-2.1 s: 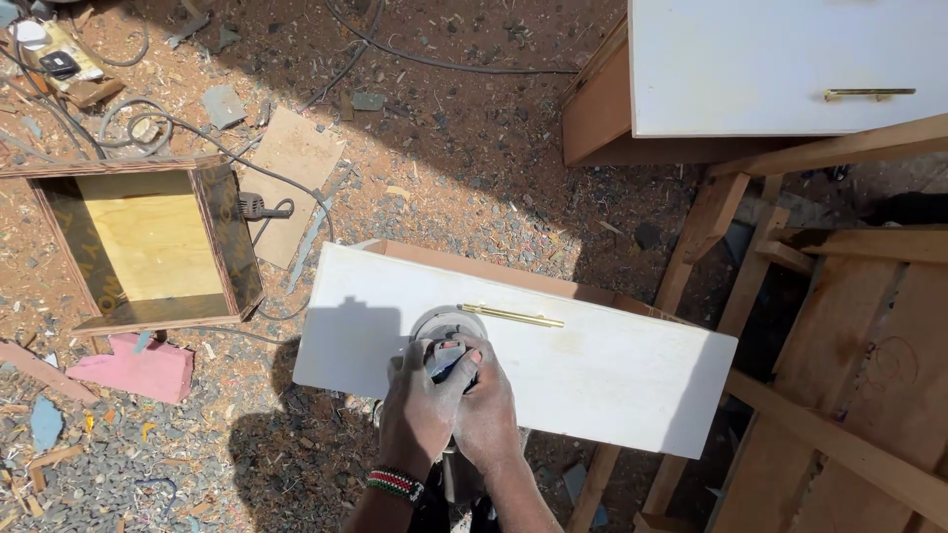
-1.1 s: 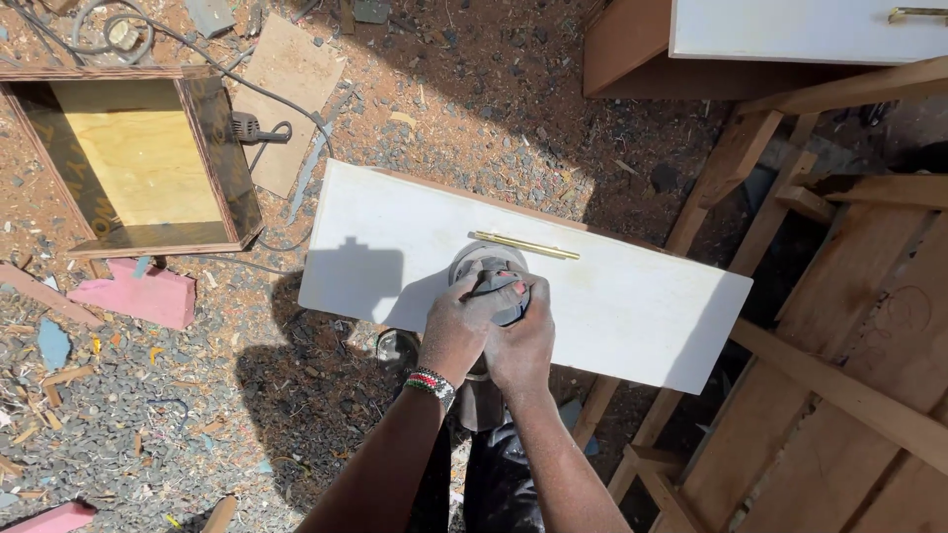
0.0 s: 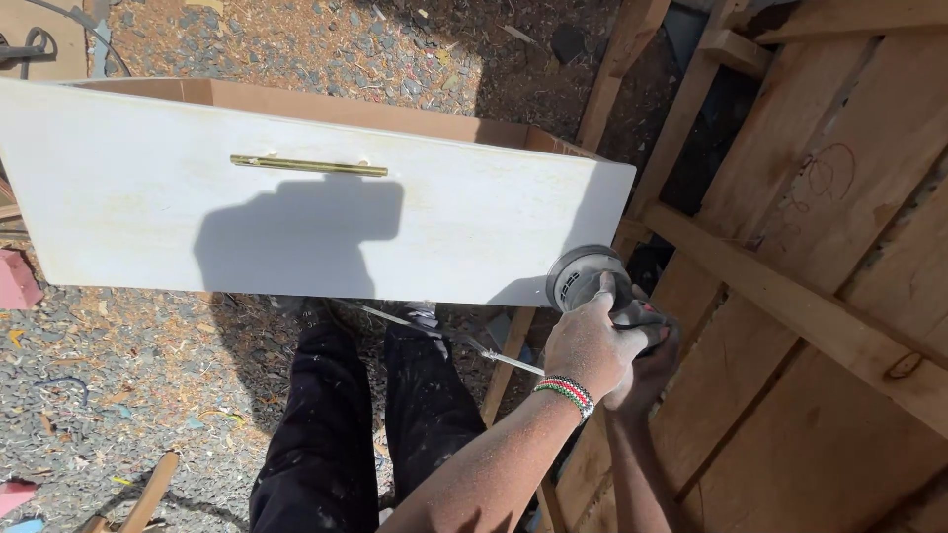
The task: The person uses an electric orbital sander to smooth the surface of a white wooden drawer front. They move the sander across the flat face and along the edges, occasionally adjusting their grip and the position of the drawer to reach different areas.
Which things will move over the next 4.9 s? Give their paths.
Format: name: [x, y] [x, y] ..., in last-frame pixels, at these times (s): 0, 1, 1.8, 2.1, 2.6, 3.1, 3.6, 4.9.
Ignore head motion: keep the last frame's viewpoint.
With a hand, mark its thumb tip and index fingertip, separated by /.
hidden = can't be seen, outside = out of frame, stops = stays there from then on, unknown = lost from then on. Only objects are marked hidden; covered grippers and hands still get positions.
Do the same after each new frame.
grey electric orbital sander: [600, 292] [488, 278] [511, 269] [451, 238] [598, 230] [577, 222] [543, 215] [583, 223]
left hand: [647, 334]/[613, 281] [525, 306]/[478, 258] [532, 298]/[500, 238] [453, 262]/[431, 218] [636, 247]/[596, 206] [419, 176]/[396, 251] [401, 160]/[392, 245] [413, 173]/[401, 237]
right hand: [646, 323]/[633, 309] [493, 301]/[506, 277] [500, 287]/[531, 264] [419, 252]/[451, 209] [609, 237]/[633, 234] [566, 242]/[616, 231] [518, 240]/[577, 220] [577, 234]/[626, 230]

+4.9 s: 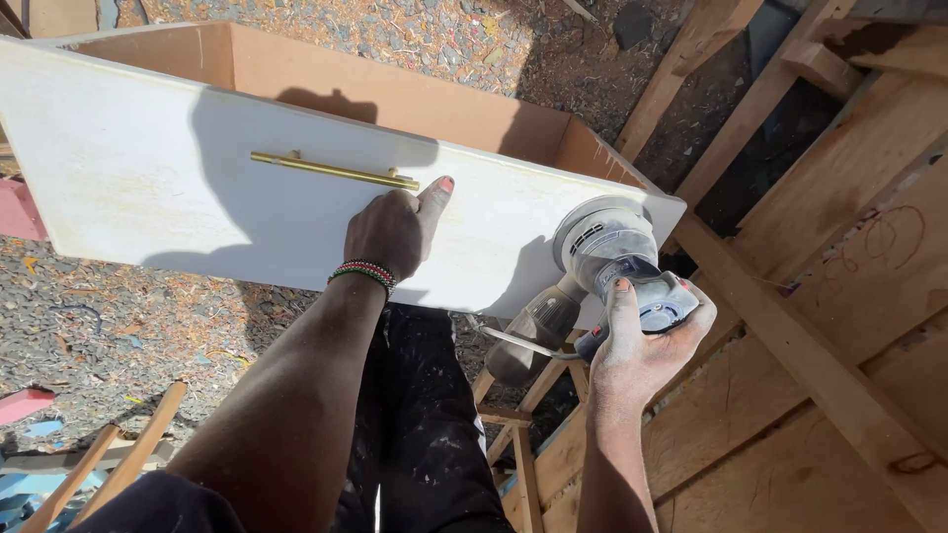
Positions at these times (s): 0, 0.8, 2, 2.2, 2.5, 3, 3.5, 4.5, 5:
grey electric orbital sander: [619, 266] [511, 272] [462, 285] [455, 288] [417, 282] [363, 282] [380, 286] [477, 311] [327, 285]
white drawer with gold handle: [333, 200] [327, 188] [345, 199] [342, 200] [347, 197] [355, 195] stops
left hand: [448, 182]/[426, 243] [457, 185]/[443, 240] [361, 237]/[304, 169] [304, 188]/[249, 138] [312, 151]/[311, 159] [350, 166]/[342, 148] [362, 152]/[359, 149] [255, 157]/[225, 142] [256, 157]/[243, 187]
right hand: [611, 278]/[662, 281] [490, 285]/[554, 285] [447, 311]/[509, 297] [436, 315]/[498, 300] [396, 313]/[461, 290] [339, 318]/[393, 279] [359, 320]/[415, 288] [468, 348]/[526, 319] [292, 332]/[366, 271]

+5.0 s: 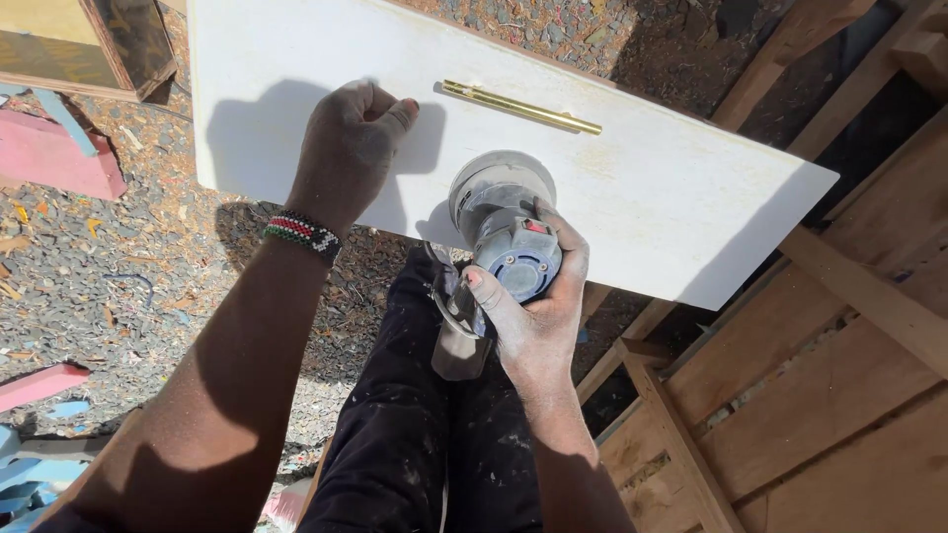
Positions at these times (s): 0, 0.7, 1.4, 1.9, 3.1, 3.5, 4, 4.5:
grey electric orbital sander: [507, 230] [533, 260] [504, 202] [511, 198] [489, 194] [488, 205] [627, 237] [699, 274]
left hand: [414, 105]/[396, 135] [569, 280]/[546, 274] [508, 172]/[520, 204] [511, 170]/[521, 210] [467, 157]/[501, 193] [445, 169]/[476, 199] [667, 229]/[652, 253] [797, 289]/[764, 310]
right hand: [472, 276]/[542, 219] [543, 305]/[531, 326] [503, 239]/[482, 274] [503, 237]/[484, 264] [465, 239]/[453, 267] [449, 238]/[437, 275] [638, 292]/[610, 277] [815, 324]/[769, 302]

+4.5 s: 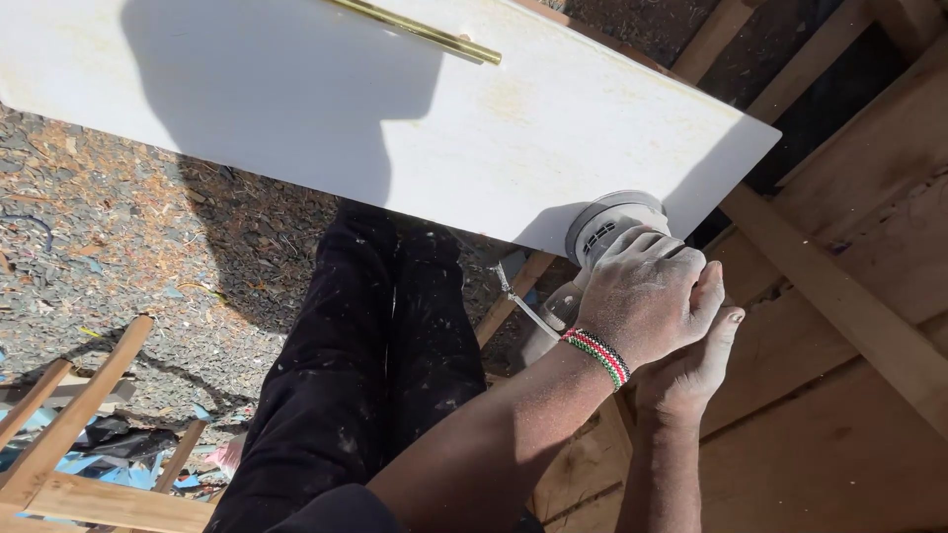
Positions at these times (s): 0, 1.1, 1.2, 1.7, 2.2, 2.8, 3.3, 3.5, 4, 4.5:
grey electric orbital sander: [622, 244] [507, 222] [533, 230] [675, 259] [644, 248] [570, 200] [671, 234] [700, 260] [622, 235] [738, 207]
white drawer with gold handle: [378, 96] [378, 96] [378, 96] [378, 96] [378, 96] [378, 96] [378, 96] [378, 96] [399, 95] [394, 90]
left hand: [715, 265]/[682, 286] [479, 229]/[495, 258] [530, 242]/[541, 270] [739, 301]/[722, 298] [709, 285]/[677, 292] [546, 202]/[558, 226] [783, 260]/[726, 280] [708, 196]/[663, 228] [548, 117]/[477, 175] [507, 152]/[478, 187]
right hand: [733, 302]/[693, 276] [513, 243]/[521, 245] [543, 264]/[545, 256] [696, 278]/[659, 275] [682, 273]/[647, 273] [575, 217]/[577, 220] [711, 294]/[764, 277] [706, 256]/[754, 266] [588, 260]/[659, 250] [741, 198]/[792, 213]

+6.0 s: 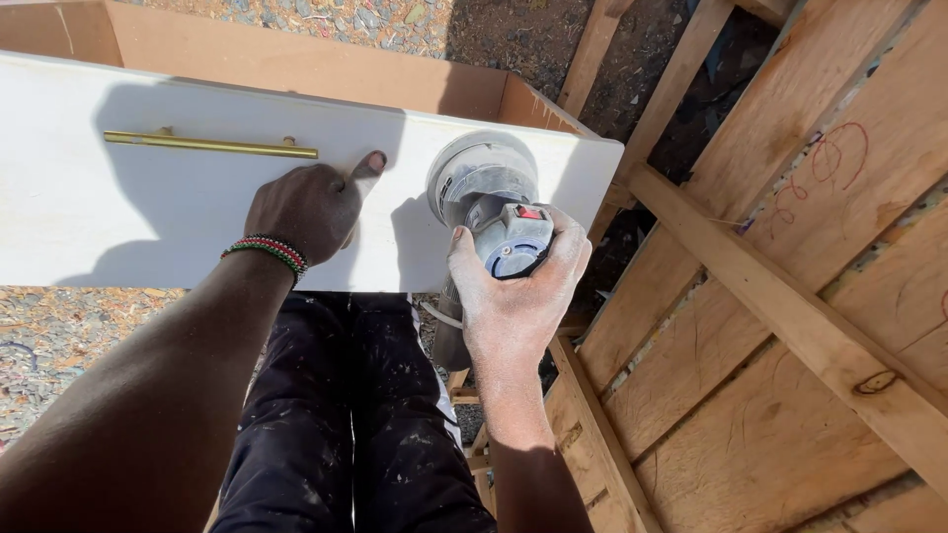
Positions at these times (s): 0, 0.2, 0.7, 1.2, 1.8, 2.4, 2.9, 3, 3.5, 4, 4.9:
grey electric orbital sander: [493, 210] [499, 217] [588, 221] [522, 266] [561, 224] [532, 213] [531, 204] [526, 205] [545, 253] [522, 216] [575, 214]
left hand: [376, 170]/[350, 241] [375, 185]/[341, 245] [395, 182]/[342, 242] [393, 169]/[331, 242] [402, 195]/[341, 243] [397, 201]/[347, 243] [401, 199]/[348, 232] [404, 198]/[349, 231] [407, 193]/[350, 228] [381, 177]/[347, 230] [383, 156]/[353, 227]
right hand: [459, 232]/[539, 213] [473, 239]/[548, 219] [580, 220]/[620, 234] [507, 283]/[563, 284] [550, 233]/[608, 230] [515, 228]/[582, 213] [516, 218]/[584, 206] [512, 221]/[578, 208] [541, 260]/[596, 260] [500, 230]/[572, 221] [575, 213]/[630, 211]

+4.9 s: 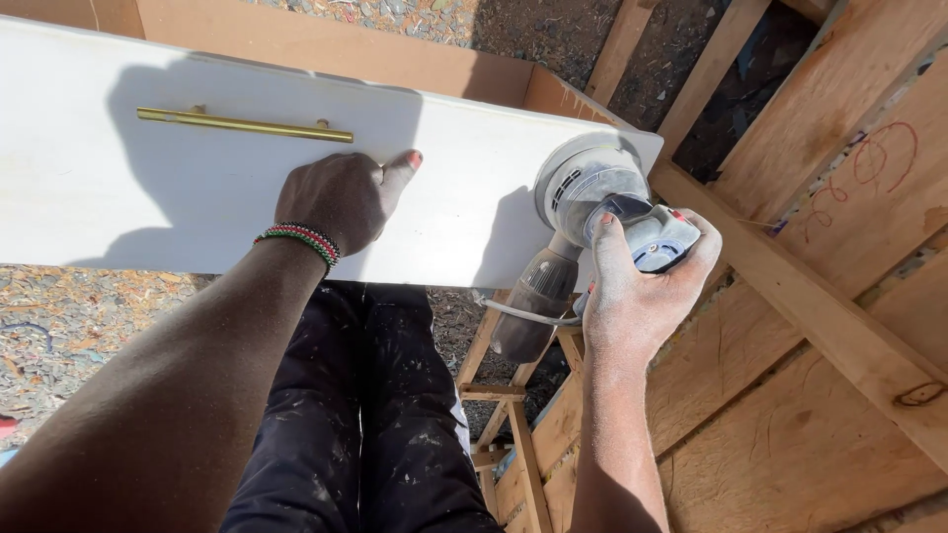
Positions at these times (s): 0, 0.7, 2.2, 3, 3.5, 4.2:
grey electric orbital sander: [610, 212] [584, 187] [538, 308] [550, 310] [587, 285] [640, 225]
white drawer with gold handle: [274, 166] [277, 170] [274, 176] [292, 184] [288, 171] [289, 177]
left hand: [413, 147]/[379, 219] [398, 133]/[368, 222] [405, 143]/[366, 228] [444, 236]/[381, 234] [426, 232]/[402, 235] [424, 231]/[408, 242]
right hand: [611, 210]/[669, 210] [567, 200]/[643, 187] [526, 325]/[576, 324] [535, 328]/[563, 314] [573, 297]/[622, 293] [620, 248]/[668, 249]

